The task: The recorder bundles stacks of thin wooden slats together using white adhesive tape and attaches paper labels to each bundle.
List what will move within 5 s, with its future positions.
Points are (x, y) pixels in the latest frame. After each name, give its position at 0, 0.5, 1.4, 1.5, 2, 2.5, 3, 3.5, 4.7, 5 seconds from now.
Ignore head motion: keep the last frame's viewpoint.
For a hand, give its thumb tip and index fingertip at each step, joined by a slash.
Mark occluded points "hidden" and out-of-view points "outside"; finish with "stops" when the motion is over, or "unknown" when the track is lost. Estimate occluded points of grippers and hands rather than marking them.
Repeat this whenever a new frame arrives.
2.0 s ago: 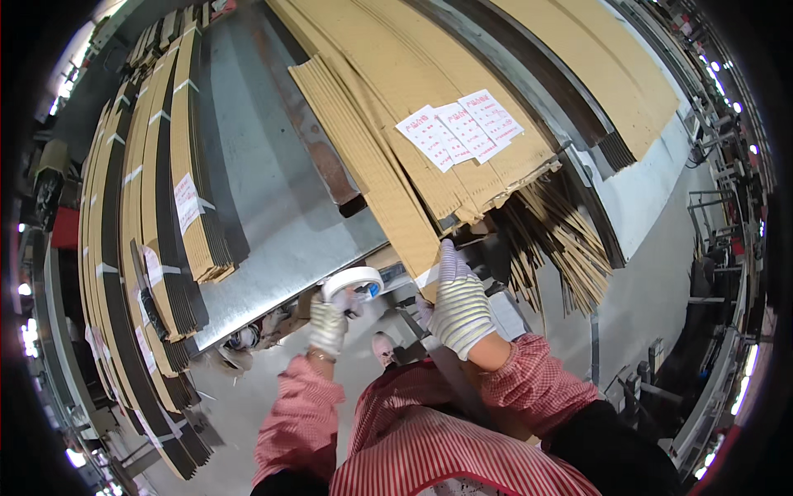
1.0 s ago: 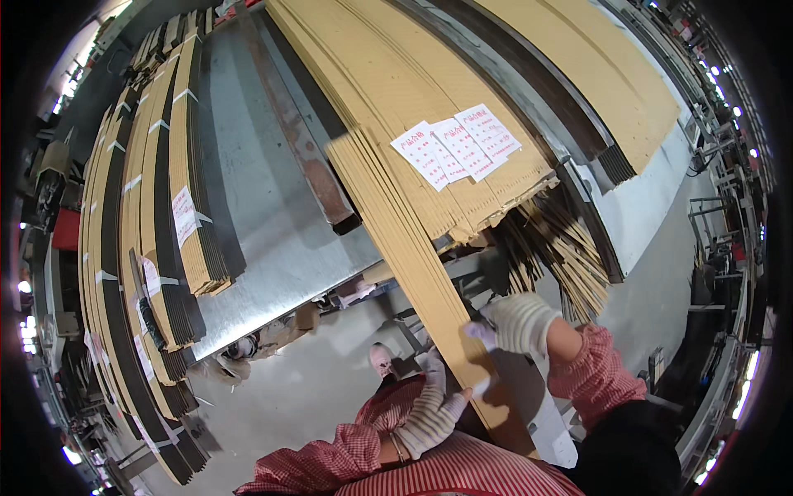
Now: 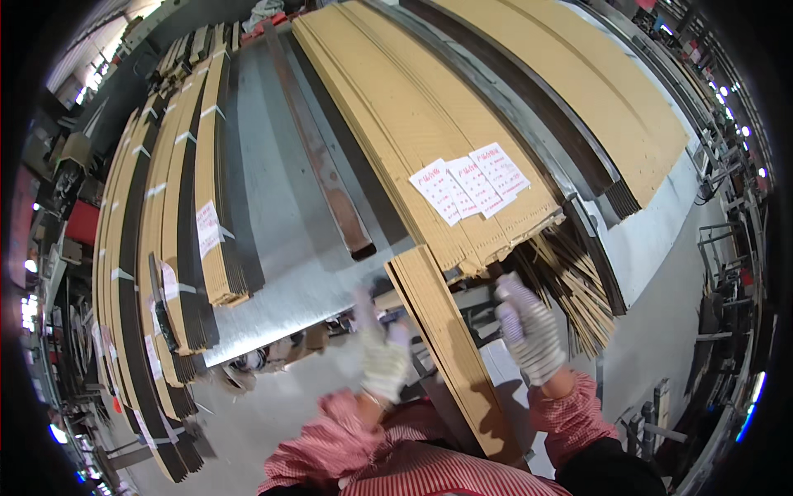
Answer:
bundle of tan slats: (452, 353) (452, 353) (415, 341) (413, 349) (417, 342) (435, 347) (458, 365) (459, 363) (464, 360) (427, 321)
roll of white tape: (511, 290) (493, 169) (493, 169) (493, 169) (493, 169) (493, 169) (493, 169) (493, 169) (413, 300) (396, 325)
rusty square metal tube: (312, 149) (332, 101) (330, 116) stops
left hand: (404, 314)/(364, 283) (378, 207)/(339, 170) (417, 379)/(418, 364) (419, 373)/(422, 362) (414, 351)/(419, 342) (413, 339)/(422, 329) (429, 317)/(403, 307) (422, 297)/(415, 288) (420, 319)/(422, 325) (406, 322)/(404, 322)
right hand: (501, 309)/(506, 282) (494, 255)/(506, 212) (433, 375)/(444, 327) (430, 373)/(442, 333) (434, 351)/(445, 317) (437, 333)/(441, 310) (450, 320)/(454, 306) (504, 238)/(502, 215) (450, 303)/(446, 301) (430, 328)/(452, 289)

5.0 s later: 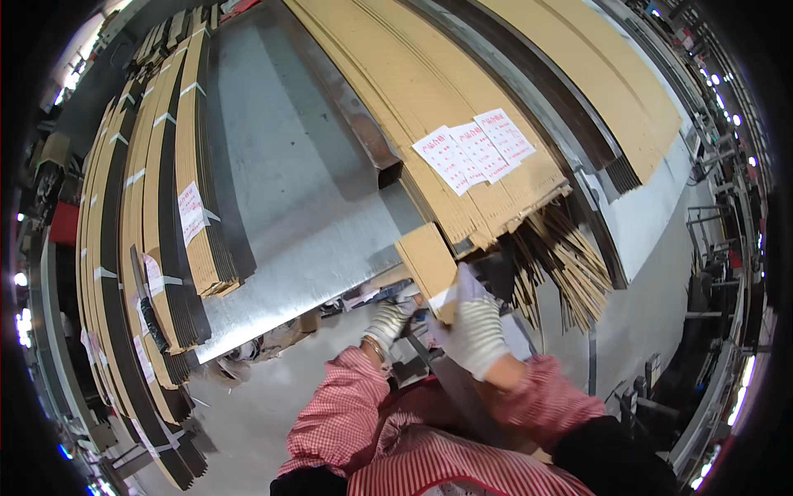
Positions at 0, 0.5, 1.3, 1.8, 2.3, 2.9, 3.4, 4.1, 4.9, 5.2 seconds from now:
bundle of tan slats: (444, 298) (479, 366) (526, 444) outside outside (391, 481) (536, 453) (254, 180) (248, 132) (248, 132)
roll of white tape: (406, 301) (453, 280) outside outside (446, 482) (431, 461) (510, 382) (587, 261) (525, 168) (483, 155)
white paper label with red print: (446, 160) (446, 160) (446, 160) (446, 160) (446, 160) (446, 160) (446, 160) (446, 160) (415, 170) (413, 198)
left hand: (419, 299)/(415, 298) (478, 285)/(462, 255) (505, 464)/(534, 435) outside/(451, 460) outside/(413, 495) outside/(399, 484) outside/(452, 495) (247, 209)/(246, 194) (419, 188)/(345, 205) (412, 206)/(380, 204)
right hand: (451, 305)/(473, 263) (463, 305)/(485, 245) outside outside outside/(417, 481) (395, 479)/(402, 456) (572, 457)/(597, 442) (570, 281)/(593, 268) (514, 194)/(516, 164) (469, 174)/(464, 156)

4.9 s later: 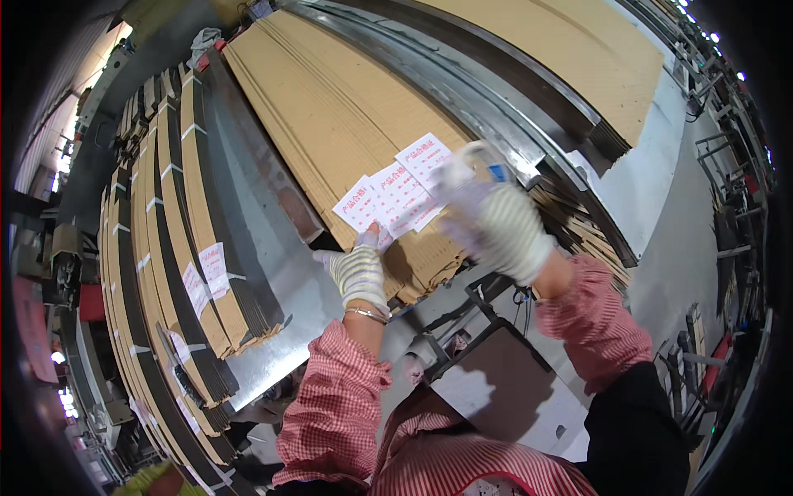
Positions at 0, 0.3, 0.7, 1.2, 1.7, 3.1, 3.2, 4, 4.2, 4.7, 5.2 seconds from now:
bundle of tan slats: (310, 180) (310, 180) (310, 180) (335, 181) (331, 201) (355, 236) (356, 237) (339, 272) (339, 272) (333, 268) (344, 267)
roll of white tape: (478, 174) (438, 170) (471, 291) hidden hidden (473, 304) (473, 303) (442, 380) (474, 300) (408, 334) (446, 329)
white paper label with red print: (367, 211) (369, 240) (376, 242) (371, 250) (396, 272) (427, 316) (428, 314) (409, 336) (409, 336) (404, 329) (406, 315)
left hand: (374, 228)/(316, 258) (367, 251)/(346, 251) (388, 242)/(373, 235) (380, 251)/(371, 245) (406, 274)/(392, 268) (436, 324)/(415, 308) (434, 324)/(414, 309) (423, 389)/(414, 374) (398, 357)/(396, 355) (412, 337)/(412, 341) (458, 333)/(437, 306)
right hand: (452, 220)/(445, 189) (416, 202)/(408, 184) (448, 290)/(456, 278) (407, 293)/(403, 299) (502, 327)/(512, 313) (450, 328)/(463, 295) (453, 326)/(465, 294) (459, 467)/(397, 400) (469, 321)/(458, 304) (426, 353)/(435, 297) (443, 342)/(443, 296)

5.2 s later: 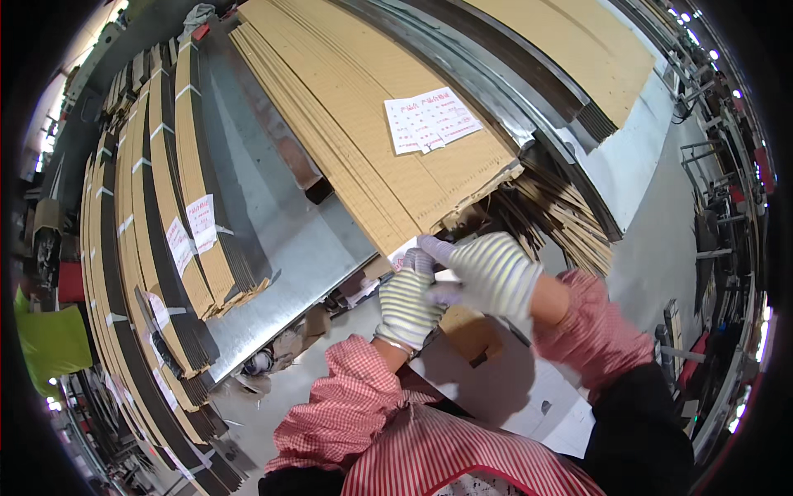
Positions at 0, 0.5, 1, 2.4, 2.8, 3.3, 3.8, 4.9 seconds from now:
bundle of tan slats: (353, 192) (346, 201) (389, 242) (392, 248) (406, 249) (411, 263) (441, 303) (431, 294)
roll of white tape: (446, 275) hidden hidden (369, 300) (439, 274) (462, 282) (482, 289) (476, 274)
white paper label with red print: (406, 257) (429, 299) hidden hidden hidden hidden hidden hidden
left hand: (453, 288)/(432, 258) (455, 319)/(409, 281) (406, 273)/(386, 268) (379, 286)/(386, 293) (442, 278)/(424, 247) (435, 285)/(390, 256) (442, 313)/(400, 292) (306, 160)/(278, 158)
right hand: (444, 289)/(443, 241) (460, 320)/(471, 299) (437, 279)/(449, 265) (421, 304)/(431, 241) (434, 294)/(448, 229) (442, 268)/(444, 261) (442, 295)/(463, 282) (433, 328)/(442, 273)

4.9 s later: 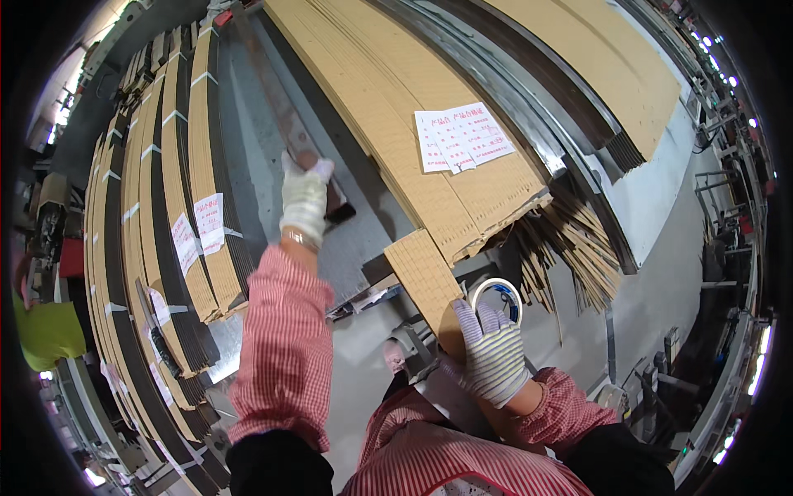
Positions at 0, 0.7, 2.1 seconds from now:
bundle of tan slats: (449, 322) (479, 346) (491, 346)
roll of white tape: (496, 304) (528, 297) (477, 270)
rusty square metal tube: (290, 124) (326, 156) (326, 156)
left hand: (328, 167)/(297, 160) (390, 331)/(382, 326) (460, 295)/(425, 236)
right hand: (447, 354)/(462, 301) (493, 329)/(447, 277) (474, 282)/(476, 278)

